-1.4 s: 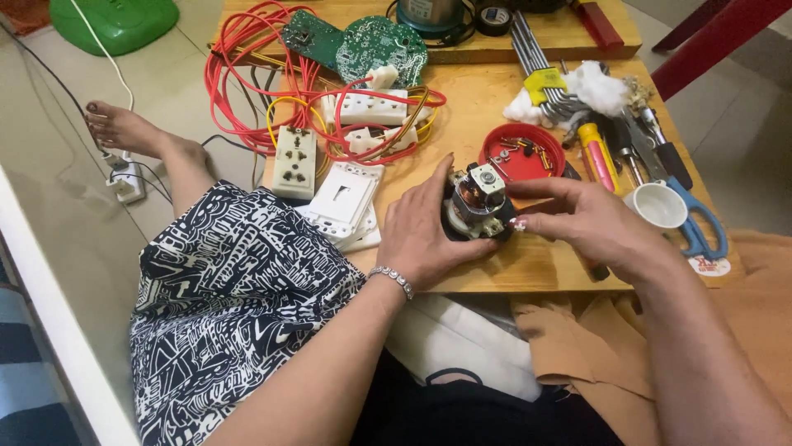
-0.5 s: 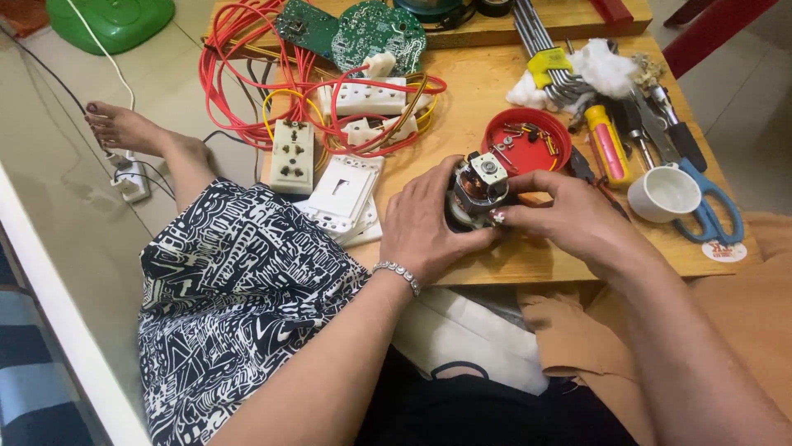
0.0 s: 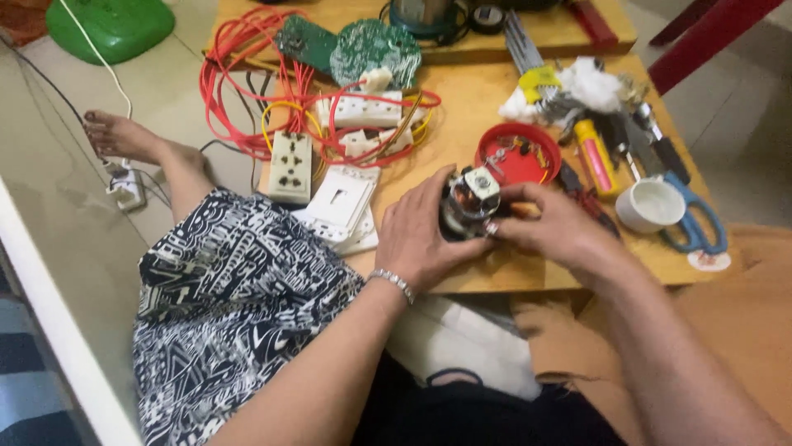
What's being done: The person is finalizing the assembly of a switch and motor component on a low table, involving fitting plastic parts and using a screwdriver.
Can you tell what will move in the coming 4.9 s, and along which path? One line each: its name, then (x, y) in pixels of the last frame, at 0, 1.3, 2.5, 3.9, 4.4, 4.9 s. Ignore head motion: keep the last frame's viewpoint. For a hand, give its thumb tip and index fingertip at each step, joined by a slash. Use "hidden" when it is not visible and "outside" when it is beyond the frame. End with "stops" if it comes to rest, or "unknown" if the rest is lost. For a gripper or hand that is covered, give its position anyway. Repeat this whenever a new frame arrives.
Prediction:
left hand: (490, 243)/(453, 165) (494, 249)/(441, 162) (487, 247)/(439, 185) (488, 253)/(437, 180) (489, 265)/(446, 172) (487, 257)/(442, 170)
right hand: (494, 233)/(499, 198) (508, 234)/(508, 206) (530, 221)/(524, 210) (536, 206)/(528, 202) (506, 175)/(502, 169) (501, 165)/(497, 157)

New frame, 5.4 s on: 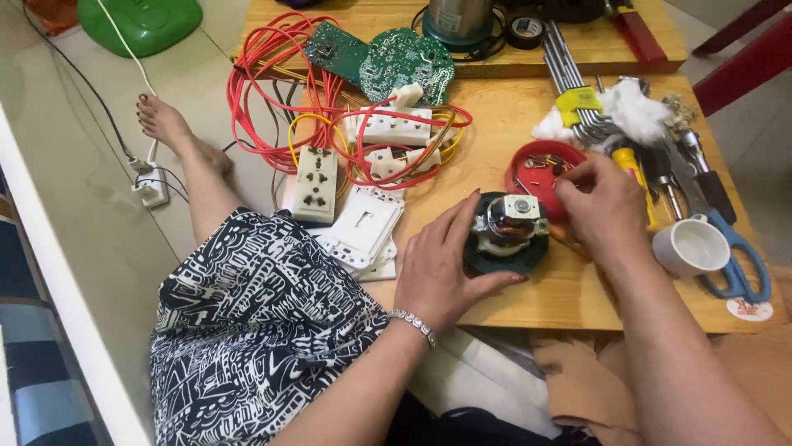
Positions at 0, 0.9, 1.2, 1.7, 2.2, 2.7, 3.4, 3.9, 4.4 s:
right hand: (564, 189)/(567, 179) (549, 227)/(552, 213) (566, 220)/(569, 214) (558, 227)/(560, 224) (555, 228)/(558, 219) (580, 227)/(578, 210) (552, 222)/(555, 221) (553, 225)/(557, 216) (562, 218)/(557, 217)

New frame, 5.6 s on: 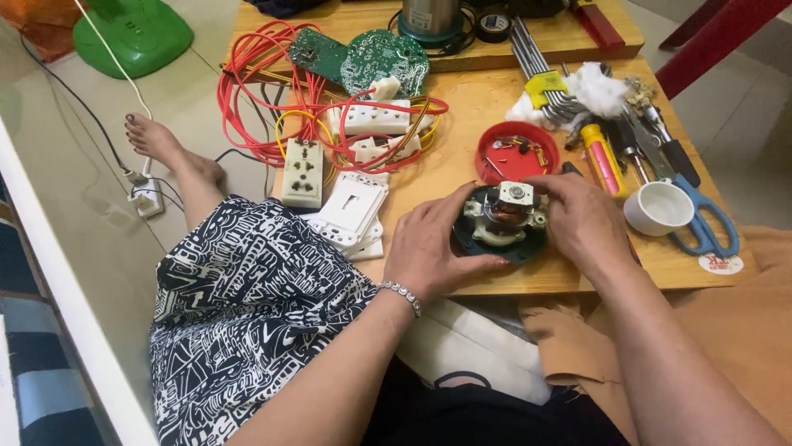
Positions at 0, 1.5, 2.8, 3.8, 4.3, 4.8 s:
small electric motor on dark green round base: (502, 222) (512, 186) (512, 186) (513, 257) stops
round red dish of screws: (517, 154) (484, 144) (487, 168) stops
left hand: (507, 266)/(472, 183) (445, 155)/(447, 150) (465, 158)/(458, 151) (473, 230)/(466, 218) (467, 234)/(469, 220) (471, 232)/(478, 224)
right hand: (562, 200)/(527, 184) (513, 161)/(513, 151) (513, 159)/(514, 153) (539, 209)/(540, 207) (541, 213)/(540, 211) (542, 216)/(540, 213)

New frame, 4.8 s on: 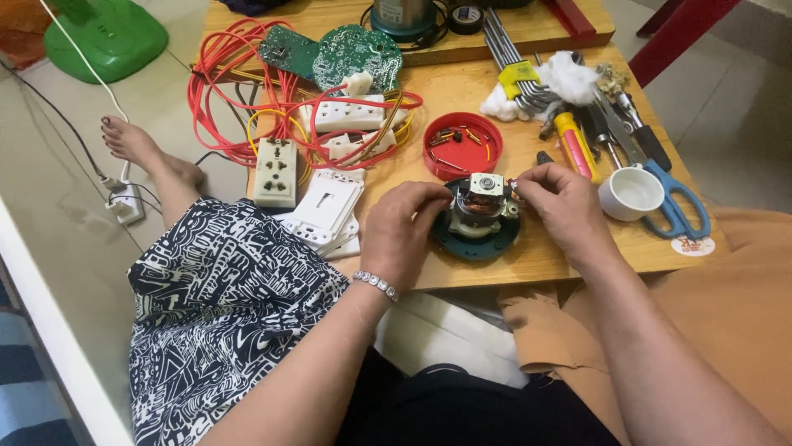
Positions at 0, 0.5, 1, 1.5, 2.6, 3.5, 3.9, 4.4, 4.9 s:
left hand: (443, 202)/(449, 193) (442, 200)/(450, 191) (438, 195)/(443, 184) (448, 198)/(453, 193) (444, 202)/(447, 180) (443, 204)/(455, 184) (439, 203)/(453, 184) (443, 203)/(453, 180) (436, 199)/(440, 176)

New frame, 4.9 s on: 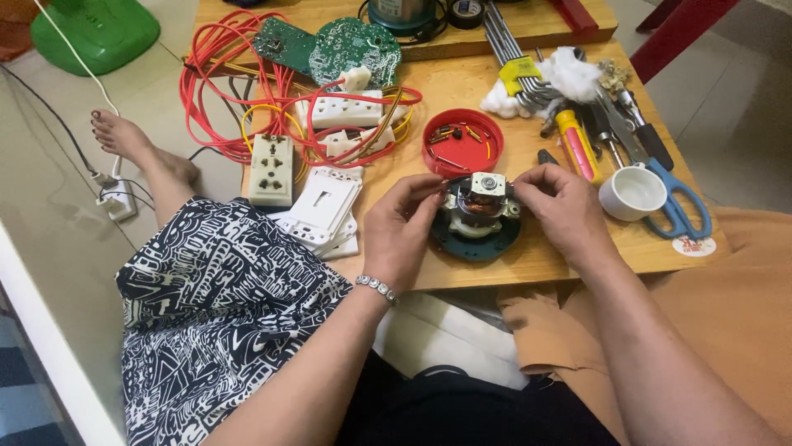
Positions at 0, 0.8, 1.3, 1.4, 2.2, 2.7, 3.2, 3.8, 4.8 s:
left hand: (437, 200)/(442, 177) (441, 203)/(453, 185) (448, 206)/(452, 181) (446, 205)/(452, 182) (448, 205)/(457, 180) (451, 200)/(458, 187) (452, 205)/(455, 173) (443, 199)/(451, 176) (440, 200)/(458, 184)
right hand: (513, 189)/(514, 188) (516, 191)/(515, 188) (576, 160)/(579, 159) stops

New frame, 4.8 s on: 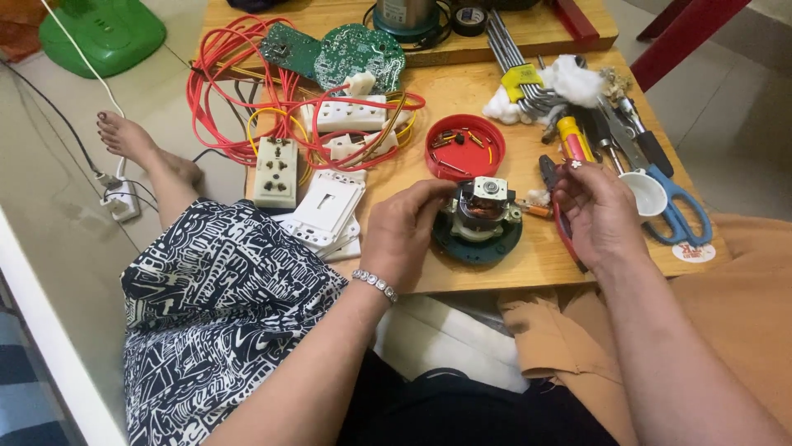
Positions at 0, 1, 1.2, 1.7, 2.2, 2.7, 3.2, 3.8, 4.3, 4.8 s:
left hand: (438, 202)/(457, 187) (436, 205)/(448, 186) (434, 205)/(440, 190) (423, 201)/(428, 189) stops
right hand: (574, 165)/(576, 163) (565, 164)/(567, 162) (539, 200)/(534, 196) (533, 207)/(536, 219) (530, 202)/(543, 218) (534, 200)/(538, 212) (539, 200)/(534, 213) (534, 202)/(534, 211) (533, 200)/(541, 216) (532, 201)/(533, 213)

